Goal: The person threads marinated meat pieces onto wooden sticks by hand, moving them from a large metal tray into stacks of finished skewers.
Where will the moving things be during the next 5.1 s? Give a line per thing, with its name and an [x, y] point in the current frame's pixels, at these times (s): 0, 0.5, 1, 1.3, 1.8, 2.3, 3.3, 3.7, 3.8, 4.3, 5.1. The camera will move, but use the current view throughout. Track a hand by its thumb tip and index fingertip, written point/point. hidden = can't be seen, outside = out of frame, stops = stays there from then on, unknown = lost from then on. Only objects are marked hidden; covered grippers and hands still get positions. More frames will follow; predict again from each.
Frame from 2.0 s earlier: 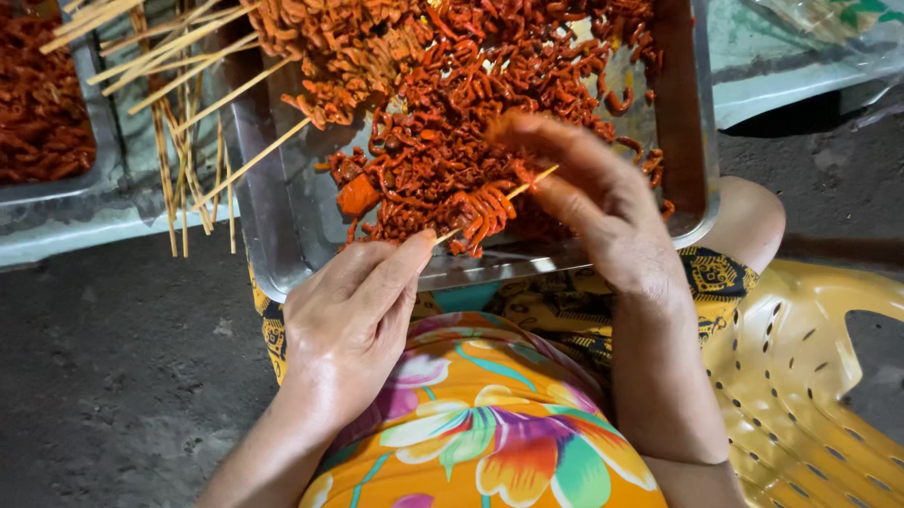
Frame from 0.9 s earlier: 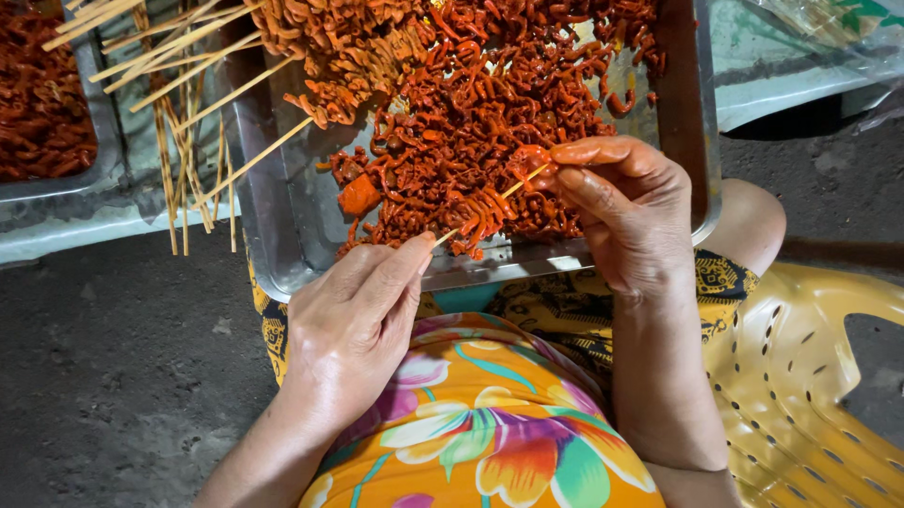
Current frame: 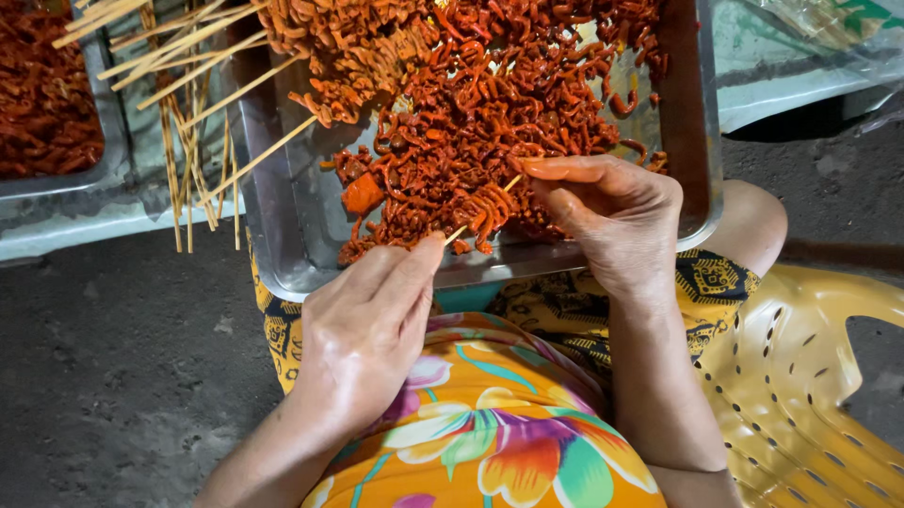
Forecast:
wooden skewer with red meat: [486, 210] [488, 207] [489, 204] [490, 206] [486, 202] [485, 202] [486, 205] [495, 206] [497, 209] [507, 203] [510, 190]
long red marinated meat strip: [525, 167] [543, 155] [538, 156] [537, 158] [538, 155] [536, 159] [543, 161] [542, 155] [549, 166] [529, 182] hidden
left hand: [427, 278]/[437, 241] [432, 260]/[435, 231] [427, 266]/[433, 230] [427, 274]/[435, 232] [425, 264]/[431, 227] [423, 277]/[435, 228] [423, 266]/[436, 223] [431, 269]/[443, 229] [434, 266]/[447, 229] [437, 264]/[452, 222] [456, 245]/[461, 222]
right hand: [546, 193]/[545, 165] [588, 159]/[568, 141] [584, 160]/[586, 142] [576, 170]/[584, 149] [585, 166]/[587, 146] [577, 169]/[588, 149] [578, 175]/[585, 160] [575, 177]/[583, 165] [590, 173]/[590, 156] [550, 197]/[553, 176] [546, 176]/[532, 154]

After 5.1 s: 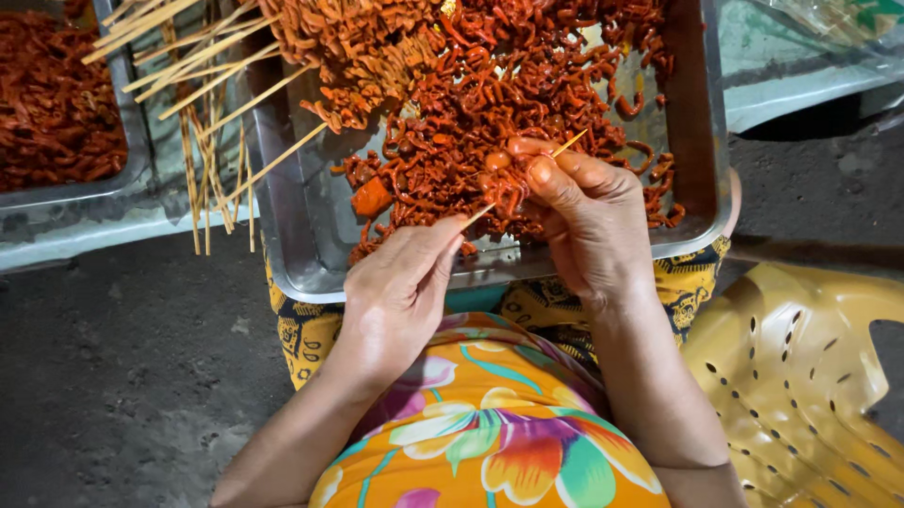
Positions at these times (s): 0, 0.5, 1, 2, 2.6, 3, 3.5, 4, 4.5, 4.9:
wooden skewer with red meat: [508, 188] [507, 181] [506, 180] [491, 192] [487, 187] [490, 192] [499, 196] [493, 195] stops
left hand: [456, 242]/[460, 219] [465, 239]/[468, 225] [458, 233]/[458, 216] [442, 235]/[441, 219] [443, 230]/[440, 214] [444, 236]/[446, 216] stops
right hand: [544, 174]/[531, 152] [508, 215]/[507, 152] [498, 209]/[498, 157] [546, 186]/[545, 171] [577, 162]/[554, 136] [512, 198]/[528, 164] [524, 186]/[545, 141] [584, 154]/[575, 129] [602, 137]/[593, 119] [597, 149]/[602, 130]

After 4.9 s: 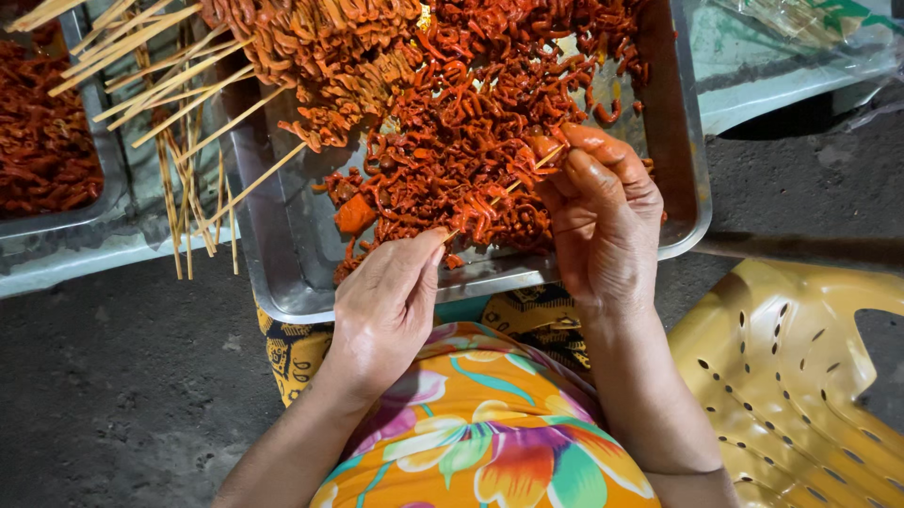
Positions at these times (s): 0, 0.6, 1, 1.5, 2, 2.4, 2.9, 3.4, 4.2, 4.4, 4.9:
wooden skewer with red meat: [480, 210] [484, 210] [489, 216] [488, 209] [398, 179] [410, 194] [409, 199] [409, 206] [439, 222] [470, 242] [466, 236]
small red marinated meat piece: hidden hidden hidden hidden hidden hidden hidden hidden [574, 188] [557, 198] [545, 196]
left hand: [442, 252]/[440, 234] [440, 258]/[442, 234] [438, 267]/[444, 235] [444, 257]/[446, 233] [365, 237]/[362, 222] [374, 250]/[368, 238] [371, 253]/[368, 241] [371, 258]/[368, 243] [393, 264]/[391, 246] [419, 279]/[420, 261] [422, 276]/[419, 257]
right hand: [584, 163]/[588, 144] [580, 166]/[582, 146] [574, 174]/[569, 163] [524, 202]/[533, 187] [739, 146]/[748, 125] [545, 188]/[539, 152] [586, 263]/[578, 234] [648, 189]/[649, 169] [588, 187]/[590, 164] [584, 192]/[584, 174] [583, 185]/[578, 173]

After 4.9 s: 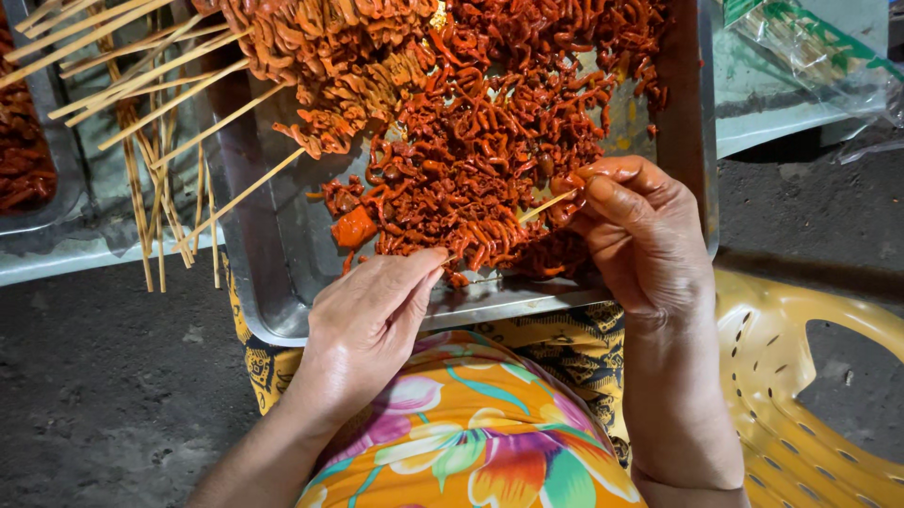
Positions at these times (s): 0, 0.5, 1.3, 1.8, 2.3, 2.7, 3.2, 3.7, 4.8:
wooden skewer with red meat: [487, 236] [489, 235] [416, 189] [423, 196] [421, 194] [426, 200] [425, 196] [444, 210] [484, 226]
small red marinated meat piece: [566, 193] [544, 197] hidden hidden hidden hidden hidden hidden hidden
small red marinated meat piece: hidden hidden hidden hidden hidden hidden [573, 214] [569, 187] [556, 172]
left hand: [437, 276]/[437, 256] [431, 288]/[439, 251] [372, 244]/[363, 231] [377, 249]/[371, 236] [375, 249]/[366, 238] [377, 253]/[370, 239] [380, 248]/[371, 234] [400, 253]/[393, 234] [430, 271]/[436, 248]
right hand: [609, 185]/[604, 172] [580, 201]/[576, 186] [557, 177]/[537, 137] [614, 199]/[616, 157] [495, 179]/[494, 157] [570, 225]/[573, 205] [592, 220]/[594, 193] [579, 179]/[589, 153] [586, 195]/[598, 172]

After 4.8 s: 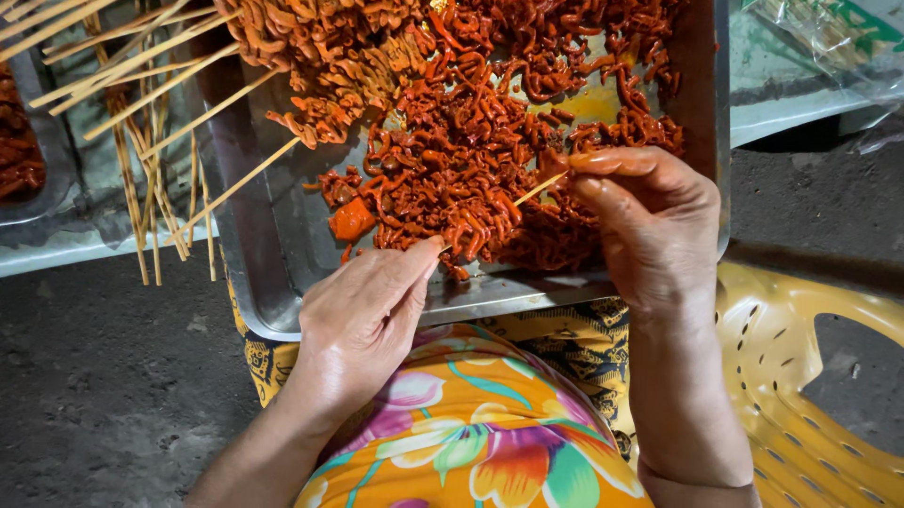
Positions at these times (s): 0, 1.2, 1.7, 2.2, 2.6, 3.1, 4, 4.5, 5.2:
wooden skewer with red meat: [483, 222] [489, 223] [424, 177] [402, 176] [398, 178] [402, 181] [397, 179] stops
small red marinated meat piece: [557, 167] [525, 178] hidden hidden hidden hidden hidden hidden hidden
left hand: [429, 268]/[434, 245] [434, 269]/[438, 241] [377, 233]/[370, 220] [358, 237]/[347, 217] [353, 239]/[343, 223] [357, 239]/[346, 222] [350, 240]/[340, 226] [354, 242]/[342, 226] [347, 241]/[335, 224]
right hand: [587, 190]/[600, 166] [578, 191]/[560, 171] [618, 163]/[628, 137] [568, 188]/[577, 169] [548, 191]/[540, 164] [563, 184]/[548, 154] [497, 203]/[492, 157] [590, 226]/[583, 185] [558, 190]/[559, 165]

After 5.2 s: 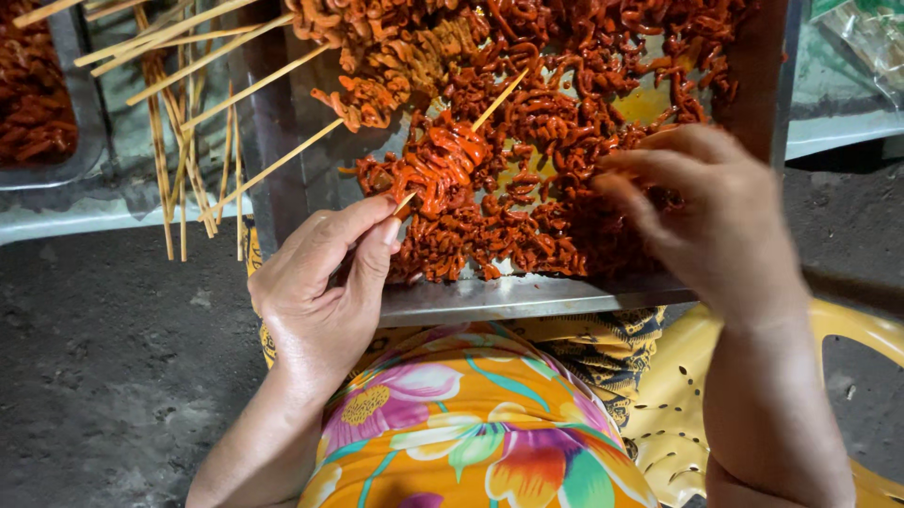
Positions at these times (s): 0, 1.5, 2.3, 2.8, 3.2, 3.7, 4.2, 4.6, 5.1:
wooden skewer with red meat: [445, 164] [528, 218] [528, 191] [461, 162] [467, 169] [478, 180] [468, 168] [414, 139] [426, 146]
left hand: [391, 218]/[381, 200] [469, 255]/[472, 234] [459, 243]/[465, 223] [405, 215]/[400, 200] [410, 219]/[408, 204] [420, 227]/[415, 209] [411, 215]/[406, 199] [371, 205]/[362, 183] [375, 213]/[366, 191]
right hand: [606, 184]/[612, 158] [654, 169]/[651, 150] [654, 183]/[680, 123] [567, 217]/[580, 196] [634, 190]/[639, 167] [679, 157]/[693, 127] [596, 204]/[620, 181] [560, 221]/[570, 202] [542, 219]/[505, 189]

